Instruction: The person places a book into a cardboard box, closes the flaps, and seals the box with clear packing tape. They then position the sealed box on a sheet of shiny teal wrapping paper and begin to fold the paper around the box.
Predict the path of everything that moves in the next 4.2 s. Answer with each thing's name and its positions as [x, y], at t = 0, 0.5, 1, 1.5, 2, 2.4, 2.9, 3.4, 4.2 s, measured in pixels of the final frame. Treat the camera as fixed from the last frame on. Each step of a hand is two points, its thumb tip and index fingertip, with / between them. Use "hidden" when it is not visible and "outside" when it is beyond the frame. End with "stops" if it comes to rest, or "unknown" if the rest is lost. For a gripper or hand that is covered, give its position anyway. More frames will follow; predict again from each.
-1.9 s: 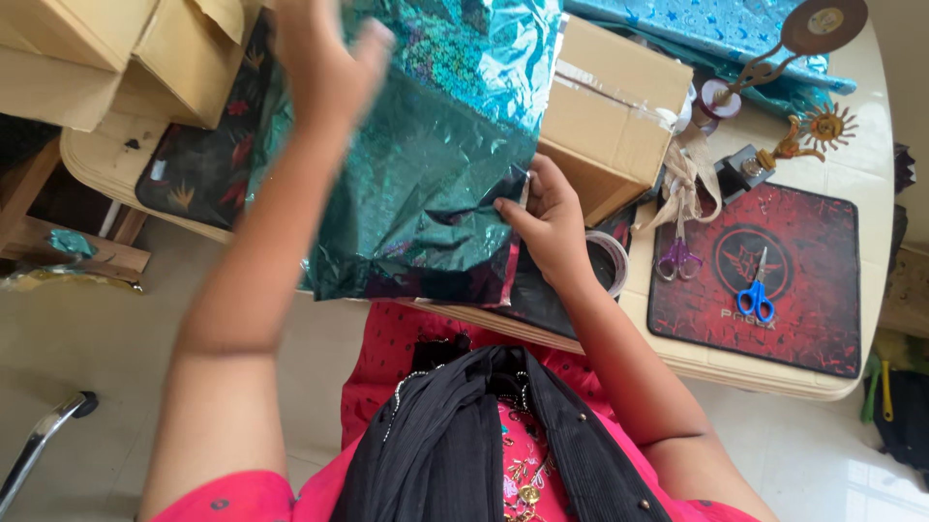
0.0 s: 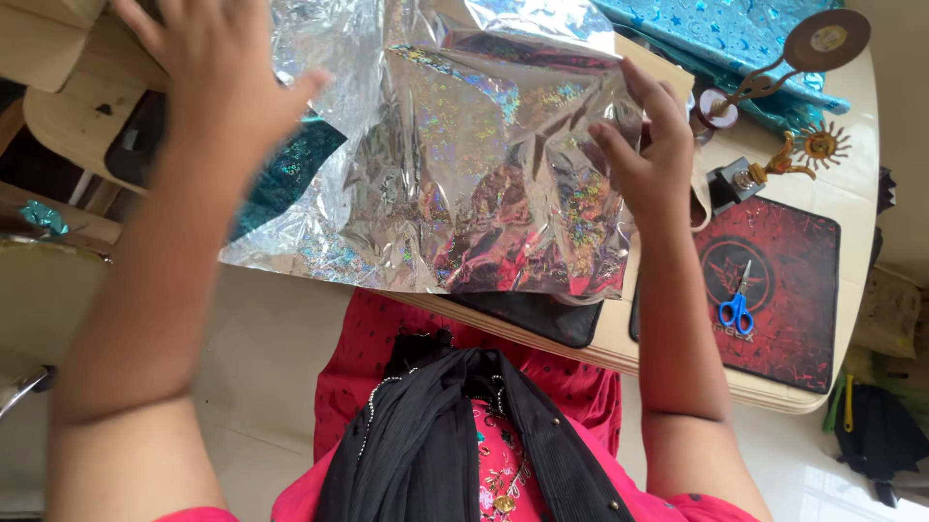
shiny teal and silver wrapping paper sheet: [399, 145] [402, 139] [387, 133] [356, 116] [347, 123] [338, 119] [331, 118] [340, 121] [350, 141]
taped brown cardboard box: [660, 80] [660, 80] [660, 80] [660, 80] [660, 80] [666, 98] [688, 88] [719, 104] [850, 144]
left hand: [341, 99]/outside [530, 258]/[565, 214] [474, 135]/[438, 79] [371, 109]/[338, 76] [403, 118]/[367, 70] [405, 115]/[364, 67] [399, 110]/[362, 67] [399, 115]/[364, 66] [460, 175]/[444, 118]
right hand: [593, 129]/[624, 60] [591, 125]/[638, 45] [668, 135]/[743, 55] [626, 222]/[728, 83] [614, 220]/[707, 81] [611, 203]/[658, 99] [617, 190]/[674, 106] [664, 201]/[727, 120] [868, 264]/outside

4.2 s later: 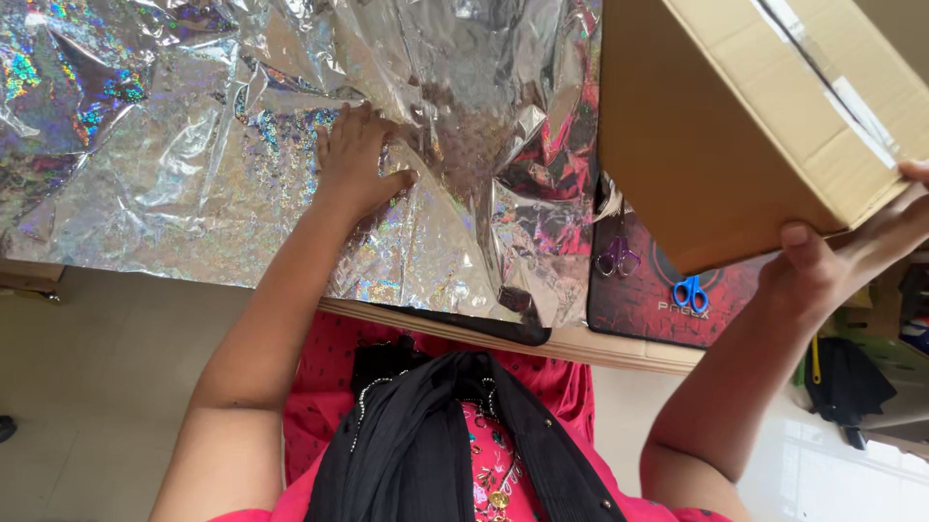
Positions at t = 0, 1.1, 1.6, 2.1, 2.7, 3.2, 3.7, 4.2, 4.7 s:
shiny teal and silver wrapping paper sheet: [298, 152] [262, 152] stops
taped brown cardboard box: [755, 116] [746, 192] [613, 211] [385, 133] [360, 113] [334, 109] [341, 107] [349, 123] [364, 128]
left hand: [414, 177]/[392, 122] [495, 117]/[493, 76] [471, 81]/[433, 20] [368, 66]/[393, 47] [295, 70]/[352, 57] [276, 66]/[331, 56] [290, 75]/[343, 65] [294, 85]/[342, 75] [271, 105]/[308, 80]
right hand: [797, 230]/[900, 179] [825, 337]/[919, 292] [658, 316]/[813, 282] [441, 237]/[467, 199] [404, 234]/[417, 207] [381, 233]/[393, 205] [381, 248]/[414, 207] [386, 246]/[420, 202] [443, 238]/[475, 156]

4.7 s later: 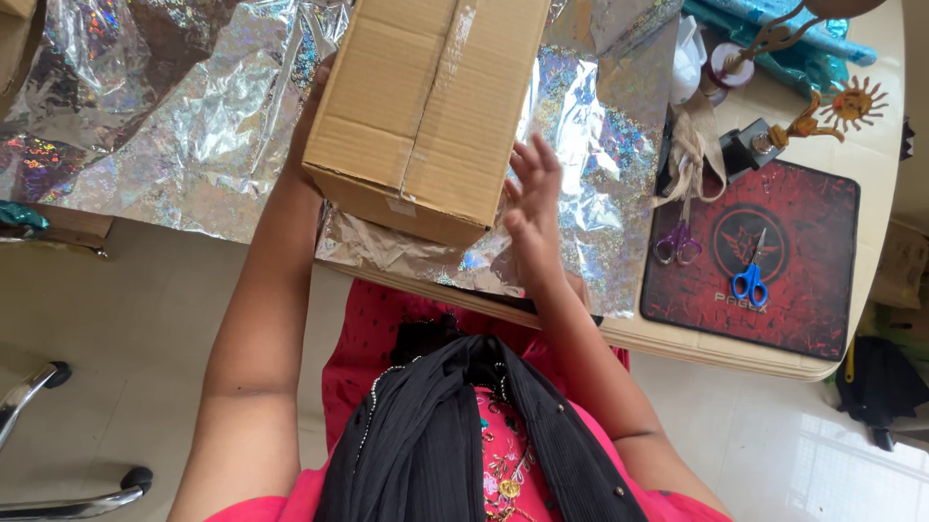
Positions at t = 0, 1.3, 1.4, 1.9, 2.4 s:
taped brown cardboard box: [428, 104] [380, 95] [382, 99] [391, 97] [396, 104]
left hand: [324, 74]/[361, 49] [274, 65]/[305, 30] [274, 64]/[305, 29] [287, 71]/[333, 60] [286, 80]/[337, 67]
right hand: [500, 225]/[534, 140] [439, 229]/[469, 157] [439, 229]/[470, 158] [443, 227]/[476, 163] [444, 235]/[474, 173]

